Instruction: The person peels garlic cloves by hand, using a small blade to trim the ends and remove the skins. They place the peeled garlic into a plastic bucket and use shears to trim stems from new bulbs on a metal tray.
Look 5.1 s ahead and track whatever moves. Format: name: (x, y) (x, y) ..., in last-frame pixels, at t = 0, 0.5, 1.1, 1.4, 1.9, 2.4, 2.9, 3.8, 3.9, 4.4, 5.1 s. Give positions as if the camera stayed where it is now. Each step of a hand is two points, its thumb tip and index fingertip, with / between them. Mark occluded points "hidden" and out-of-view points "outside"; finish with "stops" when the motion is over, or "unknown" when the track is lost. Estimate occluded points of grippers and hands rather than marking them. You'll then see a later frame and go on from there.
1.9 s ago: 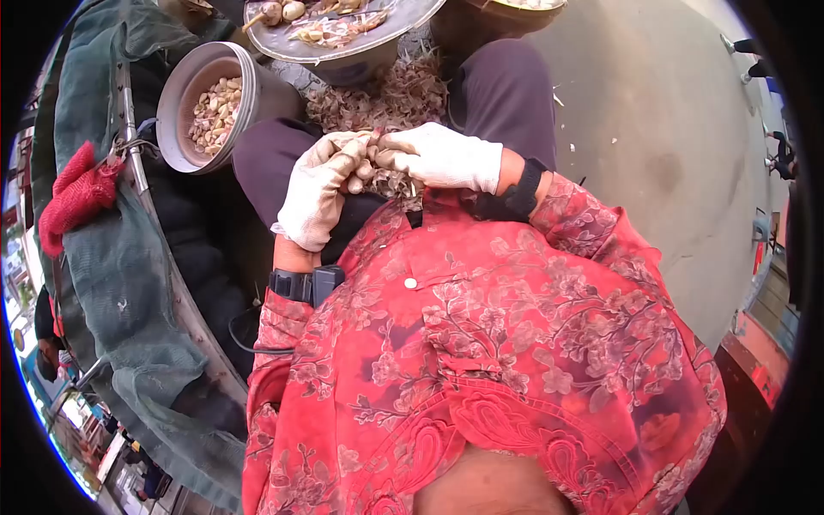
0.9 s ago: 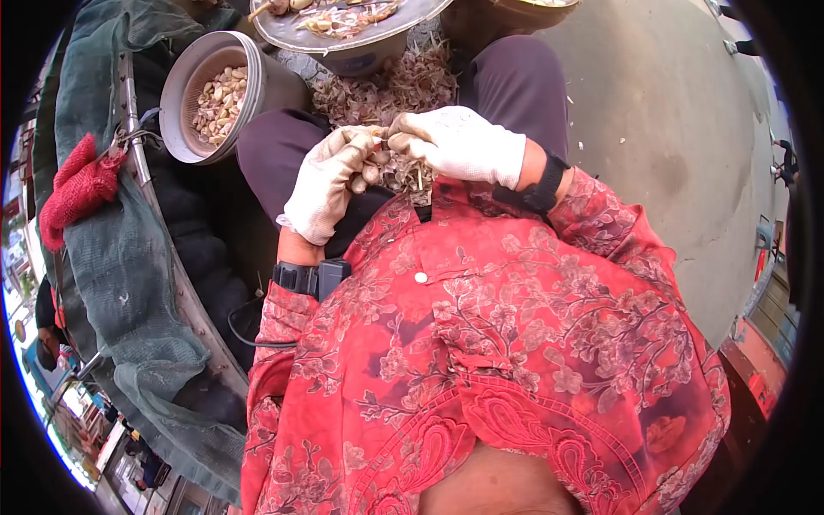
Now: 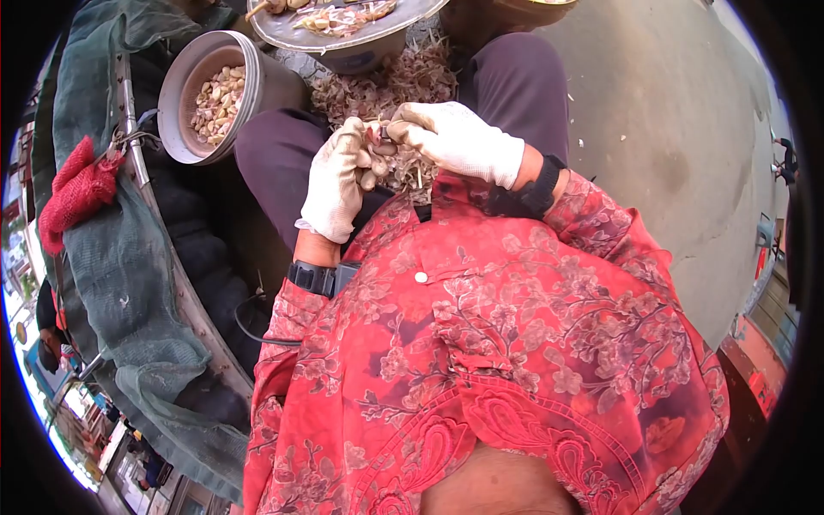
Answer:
small metal peeling blade: (385, 131) (404, 110) (397, 115) (400, 122) (405, 116) (399, 113) (412, 89) (485, 17) (462, 17) (411, 82) (389, 134)
garlic clove: (375, 131) (355, 132) (379, 130) (383, 134) (386, 127) (384, 126) (388, 110) hidden hidden hidden hidden
garlic clove: hidden hidden hidden hidden hidden hidden hidden (389, 111) (387, 111) (375, 110) (369, 144)
left hand: (358, 128)/(377, 129) (339, 119)/(364, 121) (367, 119)/(378, 124) (373, 126)/(383, 125) (371, 127)/(385, 122) (375, 127)/(386, 122) (377, 112)/(383, 115) (376, 104)/(386, 102) (373, 107)/(386, 103) (355, 105)/(377, 94) (371, 150)/(372, 134)
right hand: (401, 133)/(399, 131) (411, 116)/(402, 121) (385, 138)/(383, 125) (400, 142)/(392, 120) (399, 133)/(398, 115) (398, 129)/(396, 111) (395, 102)/(394, 111) outside (446, 18)/(430, 27) (402, 92)/(406, 106) (394, 148)/(404, 136)

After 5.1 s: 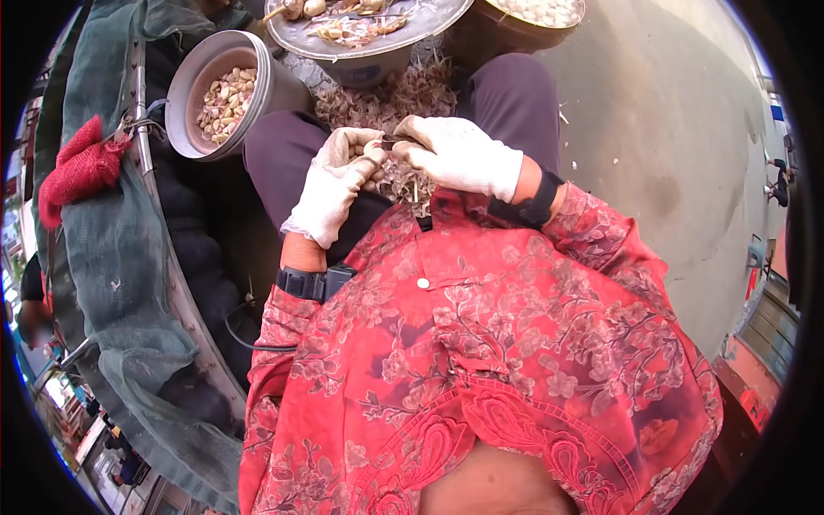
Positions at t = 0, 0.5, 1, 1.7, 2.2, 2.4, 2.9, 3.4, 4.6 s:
small metal peeling blade: (397, 139) (390, 149) (389, 149) (383, 150) hidden hidden hidden hidden hidden
left hand: (379, 152)/(379, 138) (381, 164)/(381, 150) (372, 151)/(379, 141) (368, 147)/(377, 136) (365, 145)/(377, 135) (362, 144)/(378, 134) (373, 146)/(381, 132) (375, 165)/(390, 136) (366, 141)/(376, 130)
right hand: (401, 151)/(410, 142) (404, 158)/(407, 152) (406, 156)/(400, 157) (395, 152)/(404, 157) (392, 158)/(397, 157) (394, 163)/(391, 153) (400, 153)/(411, 151) (400, 160)/(410, 155) (397, 147)/(402, 151)

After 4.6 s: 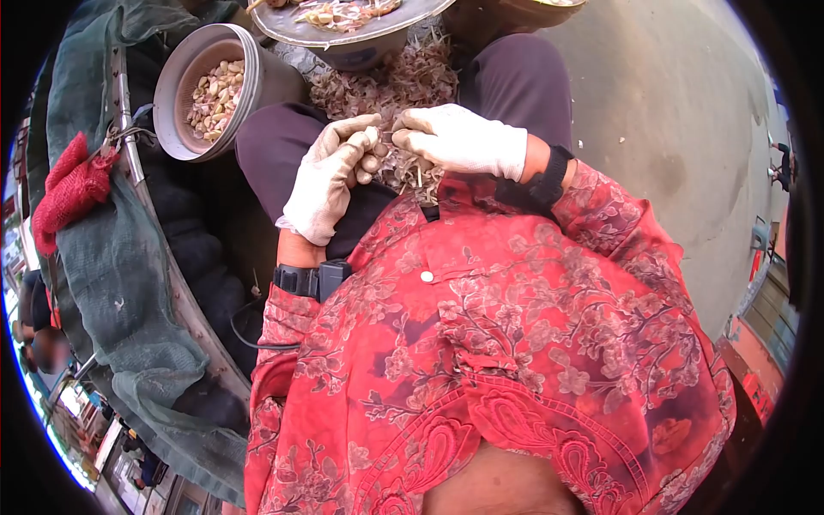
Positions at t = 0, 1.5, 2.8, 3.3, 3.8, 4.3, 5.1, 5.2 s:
small metal peeling blade: hidden (386, 163) (370, 176) (400, 96) (400, 65) outside outside outside
garlic clove: (371, 135) (361, 139) (360, 134) (373, 125) (385, 90) hidden hidden hidden
split garlic bulb with stem: (331, 14) (331, 14) (331, 14) (331, 14) (331, 14) (331, 14) outside outside
left hand: (365, 136)/(375, 121) (347, 122)/(377, 124) (348, 118)/(370, 114) (361, 115)/(381, 107) (375, 93)/(393, 72) (319, 32)/(310, 7) outside outside
right hand: (399, 141)/(405, 142) (395, 166)/(407, 176) (384, 180)/(390, 183) (385, 113)/(397, 116) (389, 87)/(391, 89) outside outside outside

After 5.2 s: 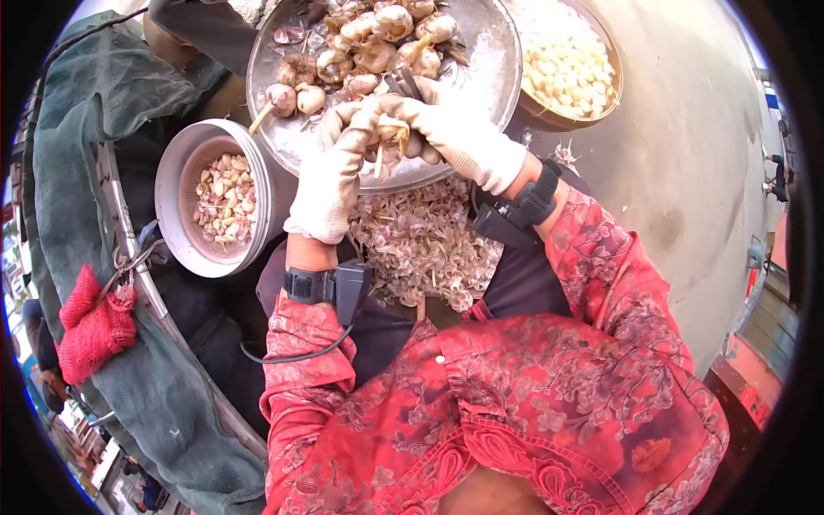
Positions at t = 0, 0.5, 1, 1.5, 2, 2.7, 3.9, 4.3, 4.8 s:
small metal peeling blade: (406, 85) (424, 107) (435, 100) stops
split garlic bulb with stem: (386, 131) (367, 129) (368, 139) (363, 131) (358, 134) (357, 137) (371, 193) (386, 206) (404, 235)
left hand: (370, 120)/(376, 115) (369, 138)/(360, 113) (378, 148)/(374, 124) (358, 130)/(352, 115) (365, 142)/(353, 115) (365, 133)/(352, 101) (354, 175)/(372, 176) (387, 201)/(400, 189) (410, 245)/(405, 239)
right hand: (396, 108)/(385, 101) (410, 123)/(419, 100) (371, 121)/(378, 124) (381, 99)/(371, 115) (347, 124)/(358, 121) (370, 113)/(369, 119) (356, 164)/(352, 162) (370, 183)/(376, 166) (377, 144)/(378, 161)

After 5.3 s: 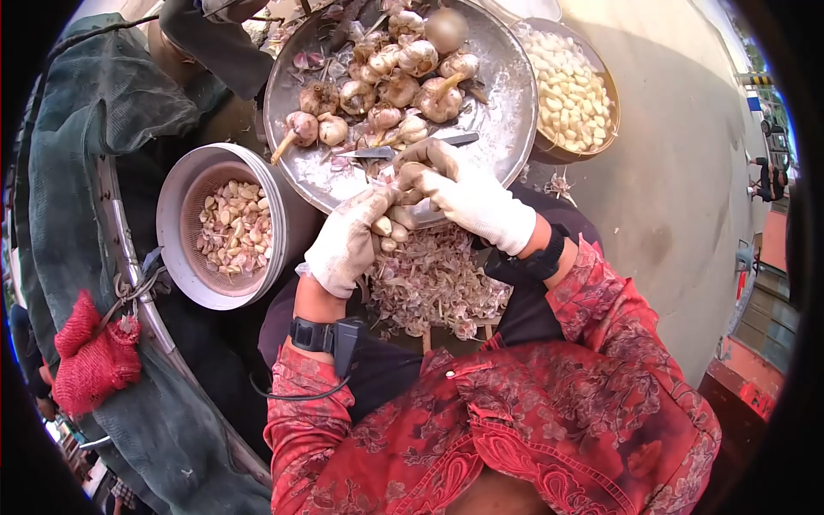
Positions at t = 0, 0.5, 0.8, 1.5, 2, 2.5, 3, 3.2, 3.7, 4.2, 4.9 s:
small metal peeling blade: (453, 140) (453, 140) (427, 148) (482, 238) (529, 332) (543, 426) (544, 425) (547, 423) (541, 397) (534, 398) (529, 391)
split garlic bulb with stem: (390, 221) (393, 203) (396, 208) (416, 241) (441, 293) (460, 335) (480, 345) (481, 344) (474, 327) (471, 326) (451, 338)
left hand: (382, 191)/(405, 197) (382, 175)/(415, 182) (388, 179)/(403, 172) (431, 240)/(426, 213) (459, 290)/(456, 266) (446, 345)/(452, 312) (472, 352)/(472, 324) (473, 350)/(475, 322) (459, 332)/(472, 296) (460, 317)/(471, 301) (472, 338)/(466, 313)
right hand: (411, 176)/(403, 164) (444, 142)/(446, 123) (449, 148)/(447, 139) (435, 233)/(432, 224) (466, 287)/(454, 273) (501, 347)/(485, 340) (507, 352)/(486, 347) (506, 355)/(487, 350) (496, 336)/(484, 333) (495, 335)/(476, 318) (500, 334)/(491, 315)

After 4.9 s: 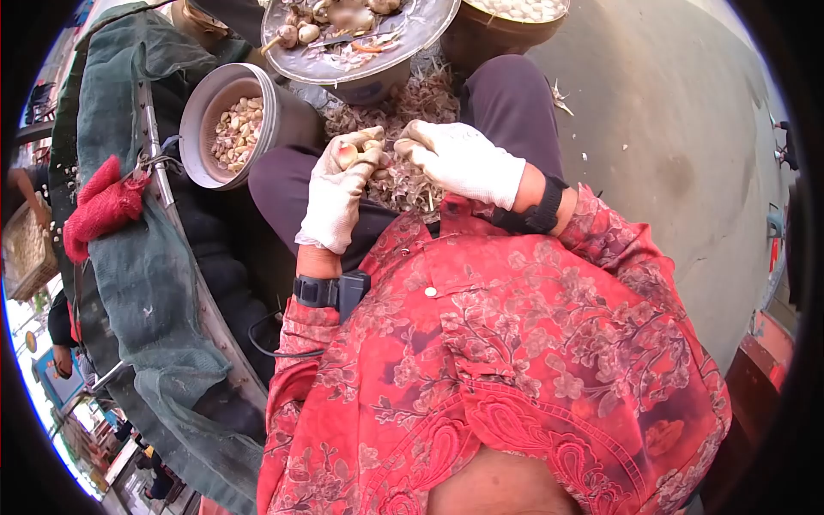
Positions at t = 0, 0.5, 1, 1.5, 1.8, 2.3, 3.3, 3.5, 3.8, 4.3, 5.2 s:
small metal peeling blade: (390, 149) (395, 154) (395, 152) (395, 150) (395, 149) (394, 153) (403, 141) (406, 141) (402, 148) (397, 157) (404, 148)
split garlic bulb with stem: (358, 153) (378, 162) (382, 160) (365, 155) (367, 155) (372, 157) (362, 165) (357, 168) (371, 169) (377, 169) (377, 167)
left hand: (377, 151)/(376, 134) (374, 171)/(380, 142) (394, 167)/(395, 144) (378, 153)/(381, 135) (382, 158)/(381, 136) (385, 161)/(383, 139) (384, 163)/(385, 150) (374, 166)/(380, 149) (380, 164)/(382, 159) (393, 170)/(392, 169) (385, 162)/(390, 165)
right hand: (410, 152)/(407, 144) (407, 165)/(421, 159) (423, 157)/(428, 152) (421, 141)/(425, 143) (410, 154)/(424, 151) (409, 155)/(419, 155) (393, 164)/(390, 146) (400, 163)/(392, 141) (401, 166)/(402, 140) (406, 175)/(407, 153) (399, 162)/(397, 144)

